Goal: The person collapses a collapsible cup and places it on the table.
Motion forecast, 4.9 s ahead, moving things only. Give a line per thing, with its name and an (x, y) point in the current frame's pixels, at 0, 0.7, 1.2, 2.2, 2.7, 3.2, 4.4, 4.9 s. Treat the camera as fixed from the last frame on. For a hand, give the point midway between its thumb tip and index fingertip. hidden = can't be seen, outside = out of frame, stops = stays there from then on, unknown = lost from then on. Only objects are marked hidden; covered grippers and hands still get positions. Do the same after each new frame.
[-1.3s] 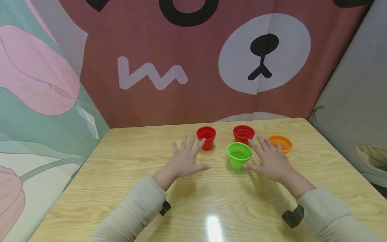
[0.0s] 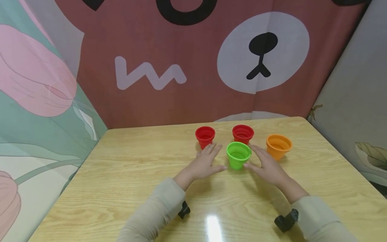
green collapsible cup: (238, 155) (238, 155) (238, 154) (237, 156) (234, 161) (233, 165) (225, 173) (220, 175)
right hand: (248, 155) (246, 155) (246, 155) (245, 155) (242, 156) (241, 158) (235, 163) (230, 165)

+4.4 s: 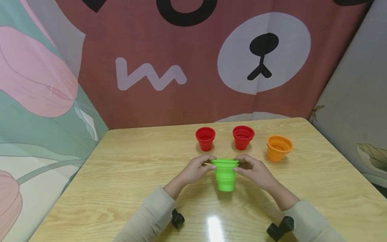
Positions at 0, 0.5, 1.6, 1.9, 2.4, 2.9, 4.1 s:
green collapsible cup: (226, 174) (220, 176) (217, 179) stops
left hand: (219, 164) (213, 166) (210, 167) (209, 169) (208, 167) (209, 168) (208, 172)
right hand: (236, 164) (230, 166) (229, 172) (227, 172) (225, 168) (227, 171) (224, 172)

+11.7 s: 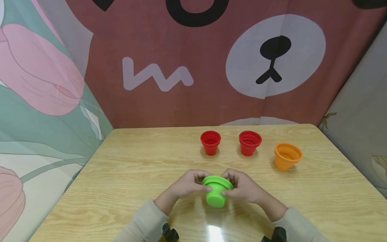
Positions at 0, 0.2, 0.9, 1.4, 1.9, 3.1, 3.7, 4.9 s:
green collapsible cup: (216, 190) (216, 190) (217, 185) (213, 181) (213, 181) (214, 178) (214, 176) (214, 171)
left hand: (215, 186) (214, 186) (213, 181) (208, 176) (209, 177) (207, 172) (206, 170) (208, 166)
right hand: (223, 188) (222, 188) (222, 180) (223, 178) (222, 179) (222, 177) (222, 178) (224, 176)

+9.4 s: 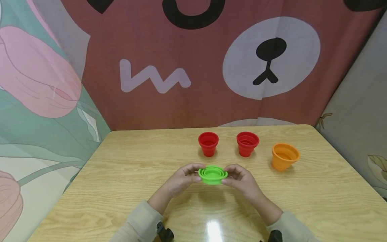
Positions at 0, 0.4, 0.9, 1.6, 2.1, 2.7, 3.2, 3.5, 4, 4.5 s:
green collapsible cup: (213, 175) (212, 175) (210, 172) (205, 169) (197, 167) (181, 161) (169, 158) (164, 156) (157, 156) (155, 158)
left hand: (205, 174) (205, 173) (204, 174) (199, 173) (191, 171) (176, 166) (165, 162) (160, 161) (153, 160) (151, 160)
right hand: (224, 176) (224, 177) (221, 173) (217, 171) (221, 167) (223, 157) (222, 151) (222, 146) (217, 141) (215, 141)

